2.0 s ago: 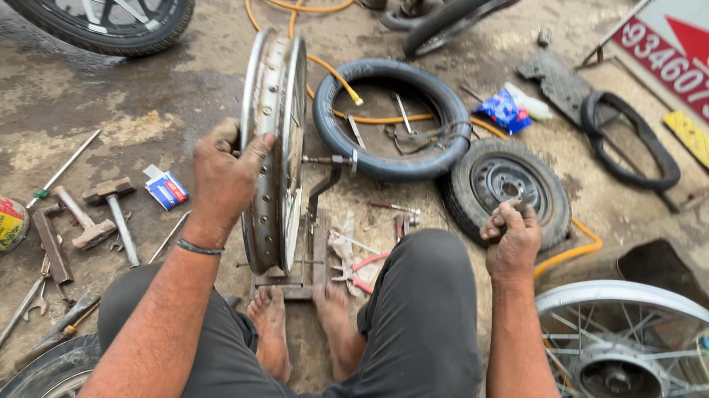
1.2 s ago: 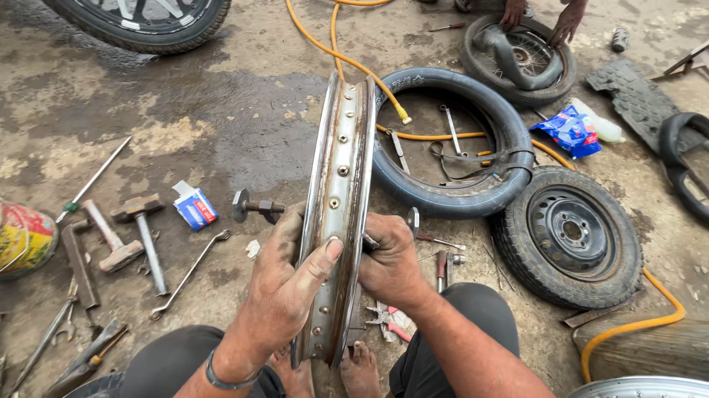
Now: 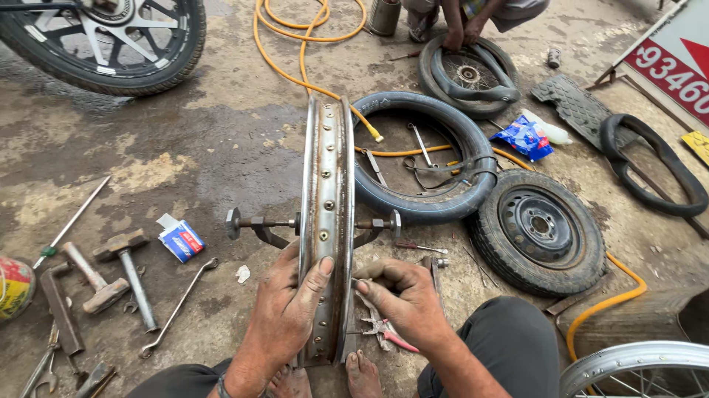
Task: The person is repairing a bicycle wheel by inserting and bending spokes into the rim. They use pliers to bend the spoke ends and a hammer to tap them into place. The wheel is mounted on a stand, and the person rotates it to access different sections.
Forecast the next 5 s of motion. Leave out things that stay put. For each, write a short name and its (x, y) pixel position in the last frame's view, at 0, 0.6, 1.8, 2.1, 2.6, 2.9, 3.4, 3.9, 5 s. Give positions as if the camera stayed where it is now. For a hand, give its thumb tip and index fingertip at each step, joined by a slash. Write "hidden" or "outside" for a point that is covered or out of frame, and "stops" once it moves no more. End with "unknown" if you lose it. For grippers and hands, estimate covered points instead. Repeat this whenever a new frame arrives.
rusty chrome spoked wheel: (327, 224) (329, 227) (312, 223) (320, 216) (318, 215) (322, 211) (319, 216) stops
small flat metal spoke wrench: (361, 284) (363, 230) (350, 314) (364, 240) (357, 195) (364, 288) (353, 294) (364, 232) (362, 233)
left hand: (328, 260)/(337, 268) (330, 256)/(338, 240) (321, 277)/(323, 248) (321, 264)/(327, 255) (320, 262)/(330, 245) (324, 260)/(329, 257) (320, 251)/(326, 240) (326, 251)/(333, 242) (322, 259)/(326, 242)
right hand: (350, 282)/(346, 279) (357, 221)/(363, 229) (374, 312)/(372, 313) (370, 240)/(372, 245) (351, 206)/(350, 195) (380, 295)/(378, 299) (357, 286)/(363, 292) (359, 212)/(355, 215) (380, 227)/(374, 226)

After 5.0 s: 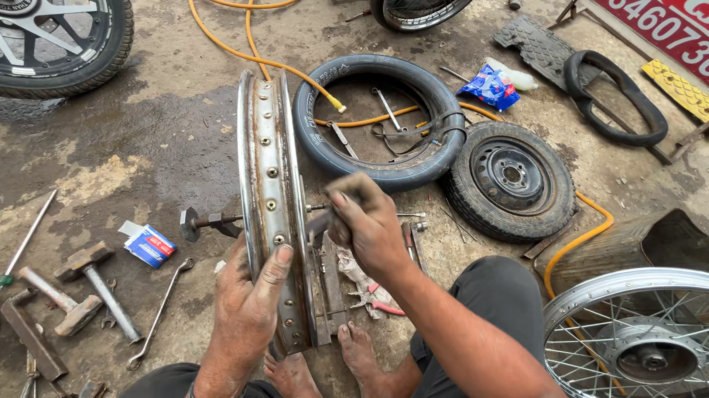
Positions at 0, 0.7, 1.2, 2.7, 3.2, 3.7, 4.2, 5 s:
rusty chrome spoked wheel: (275, 210) (277, 201) (274, 197) (283, 199) (287, 204) (292, 201) (294, 216) (302, 213)
small flat metal spoke wrench: (327, 217) (327, 207) (330, 271) (348, 242) (332, 294) (360, 248) (355, 198) (348, 193)
left hand: (285, 252)/(289, 232) (288, 254)/(293, 237) (282, 246)/(298, 236) (289, 243)/(307, 233) (293, 242)/(302, 227) (302, 245)/(312, 236) (318, 244)/(326, 233) (312, 252)/(317, 235)
right hand: (345, 208)/(339, 207) (331, 196)/(323, 188) (346, 280)/(348, 279) (355, 235)/(356, 241) (340, 278)/(346, 281) (373, 250)/(381, 249) (333, 192)/(336, 191) (354, 206)/(348, 199)

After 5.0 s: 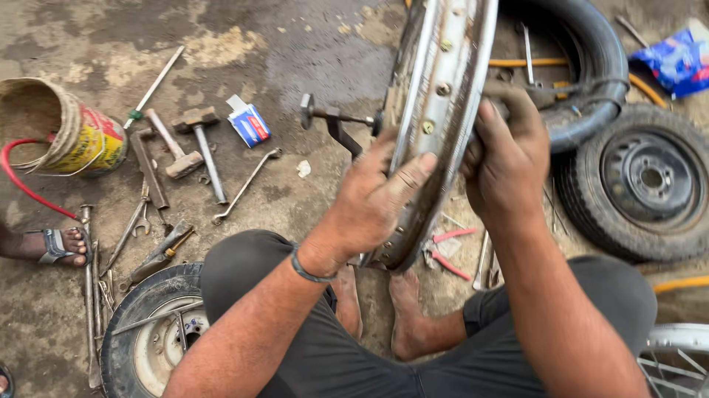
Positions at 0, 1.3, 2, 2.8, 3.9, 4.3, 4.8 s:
rusty chrome spoked wheel: (432, 116) (425, 101) (410, 99) (421, 94) (431, 96) stops
small flat metal spoke wrench: (487, 113) (473, 156) (452, 140) (465, 89) (472, 167) (447, 207) (481, 93)
left hand: (429, 164)/(437, 149) (422, 148)/(429, 144) (408, 155)/(416, 152) (410, 154)/(418, 146) (423, 158)/(433, 139) (420, 155)/(427, 136) (421, 152)/(431, 132)
right hand: (489, 131)/(484, 121) (496, 149)/(494, 147) (475, 122)/(468, 128) (455, 103)/(454, 108) (493, 158)/(485, 157) (457, 200)/(462, 201) (470, 78)/(469, 85)

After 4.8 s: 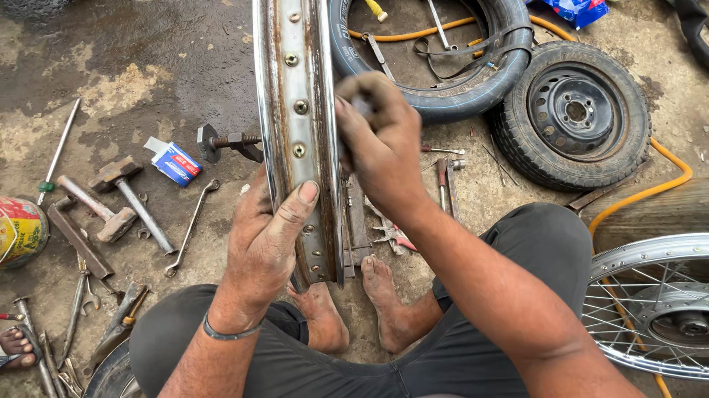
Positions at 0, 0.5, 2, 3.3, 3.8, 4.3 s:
rusty chrome spoked wheel: (299, 130) (300, 131) (293, 136) (298, 145) (293, 133) (288, 132)
small flat metal spoke wrench: (352, 113) (358, 146) (342, 110) (362, 160) (354, 184) (351, 201)
left hand: (308, 187)/(318, 161) (312, 185)/(323, 171) (303, 183)/(312, 162) (301, 179)/(320, 172) (299, 182)/(311, 166) (295, 188)/(304, 165)
right hand: (336, 102)/(340, 106) (370, 145)/(366, 139) (356, 133)/(353, 125) (377, 145)/(372, 144) (365, 179)/(362, 182) (352, 173)/(348, 176)

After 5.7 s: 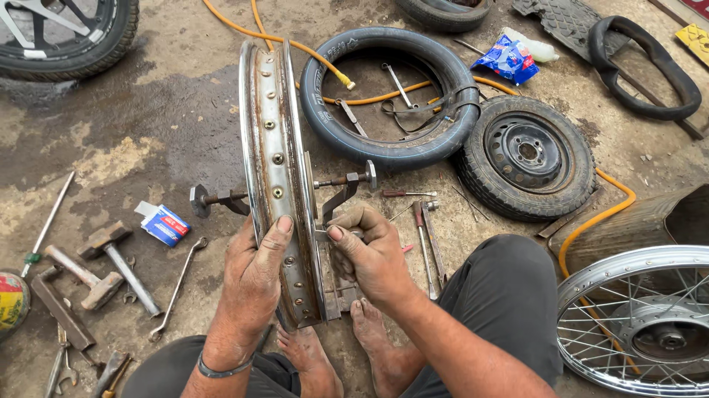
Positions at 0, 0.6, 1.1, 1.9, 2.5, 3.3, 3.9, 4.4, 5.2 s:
small flat metal spoke wrench: (328, 234) (313, 153) (341, 243) (339, 211) (310, 156) (337, 190) (334, 257) (327, 199) (336, 237)
right hand: (329, 238)/(334, 239) (306, 158)/(302, 152) (350, 244)/(353, 245) (350, 197)/(350, 201) (292, 158)/(291, 148) (343, 183)/(339, 161) (347, 265)/(347, 257) (329, 183)/(322, 174) (343, 246)/(344, 238)

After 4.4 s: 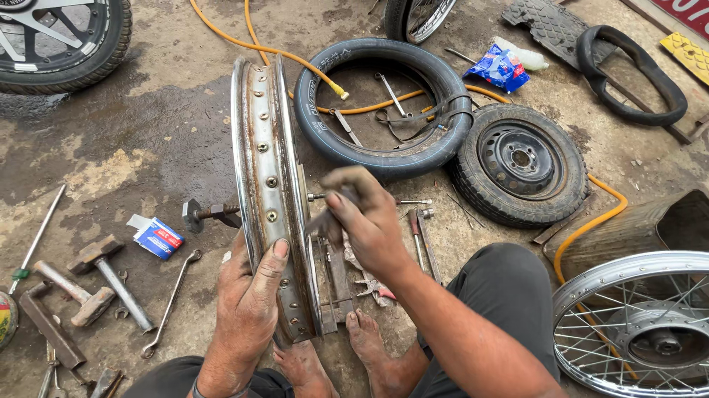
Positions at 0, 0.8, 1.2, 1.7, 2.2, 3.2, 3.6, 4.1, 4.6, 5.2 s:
small flat metal spoke wrench: (325, 216) (334, 253) (327, 217) (335, 280) (326, 212) (330, 243) (326, 222) (333, 272) (333, 267) (321, 215)
left hand: (283, 248)/(289, 228) (278, 243)/(288, 229) (283, 243)/(297, 234) (283, 253)/(295, 241) (280, 250)/(293, 233) (273, 248)/(283, 234) (279, 242)/(291, 230) (283, 241)/(296, 237) (281, 246)/(289, 235) (277, 249)/(279, 229)
right hand: (326, 200)/(319, 190) (341, 262)/(341, 255) (340, 204)/(334, 208) (344, 297)/(351, 294) (319, 200)/(314, 180) (321, 224)/(329, 229) (326, 209)/(327, 218) (352, 284)/(354, 282) (322, 251)/(332, 255) (319, 200)/(312, 186)

